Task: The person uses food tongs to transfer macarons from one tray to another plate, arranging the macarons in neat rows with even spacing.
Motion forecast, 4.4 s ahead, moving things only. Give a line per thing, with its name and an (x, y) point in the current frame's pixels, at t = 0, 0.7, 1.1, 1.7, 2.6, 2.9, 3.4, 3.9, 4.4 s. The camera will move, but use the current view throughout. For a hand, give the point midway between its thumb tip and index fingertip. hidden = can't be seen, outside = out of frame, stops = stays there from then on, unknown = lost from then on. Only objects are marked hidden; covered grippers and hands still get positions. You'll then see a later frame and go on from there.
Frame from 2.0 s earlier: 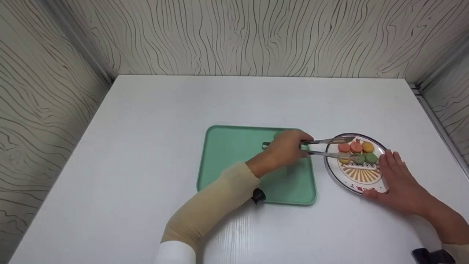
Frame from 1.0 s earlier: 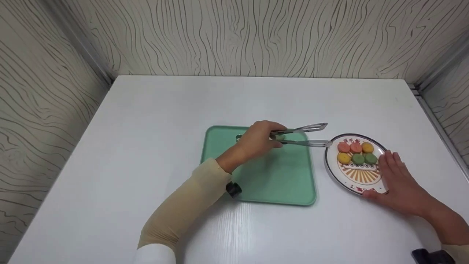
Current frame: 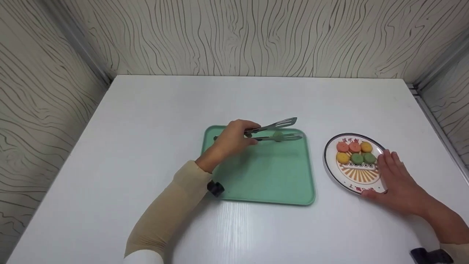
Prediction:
metal food tongs: (259, 134) (249, 134) (249, 135) (250, 137) (252, 137) (252, 137) (253, 137) (255, 136) (261, 138)
green macaron: (277, 136) (277, 136) (277, 136) (277, 136) (279, 137) (280, 136) (281, 136) (283, 135) (290, 138)
left hand: (265, 141) (257, 141) (255, 142) (257, 144) (259, 145) (259, 144) (258, 144) (260, 143) (267, 144)

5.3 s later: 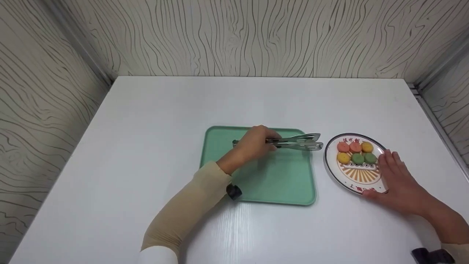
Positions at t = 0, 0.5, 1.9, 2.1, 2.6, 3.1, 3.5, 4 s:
metal food tongs: (280, 142) (291, 148) (316, 159) (325, 163) (331, 168) stops
green macaron: (310, 144) (321, 150) (366, 182) (366, 182) (366, 182) (366, 178) stops
left hand: (285, 150) (296, 156) (320, 167) (327, 170) (335, 175) stops

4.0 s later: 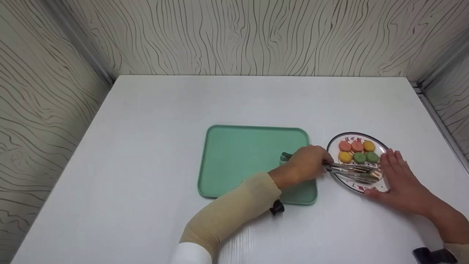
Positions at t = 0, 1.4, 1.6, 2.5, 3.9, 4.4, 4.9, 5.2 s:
metal food tongs: (331, 167) (317, 160) (316, 159) (314, 159) (272, 129) (251, 125) (228, 123) (214, 122)
green macaron: (366, 176) (348, 167) stops
left hand: (334, 174) (320, 168) (319, 168) (319, 167) (277, 137) (257, 133) (235, 132) (223, 129)

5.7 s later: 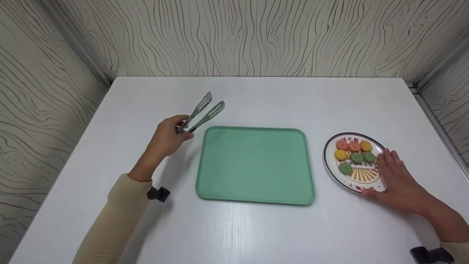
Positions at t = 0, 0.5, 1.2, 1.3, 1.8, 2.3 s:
metal food tongs: (189, 125) (178, 132) (168, 144) (167, 145) (166, 147) (165, 149)
left hand: (197, 132) (187, 137) (176, 147) (175, 148) (174, 150) (172, 154)

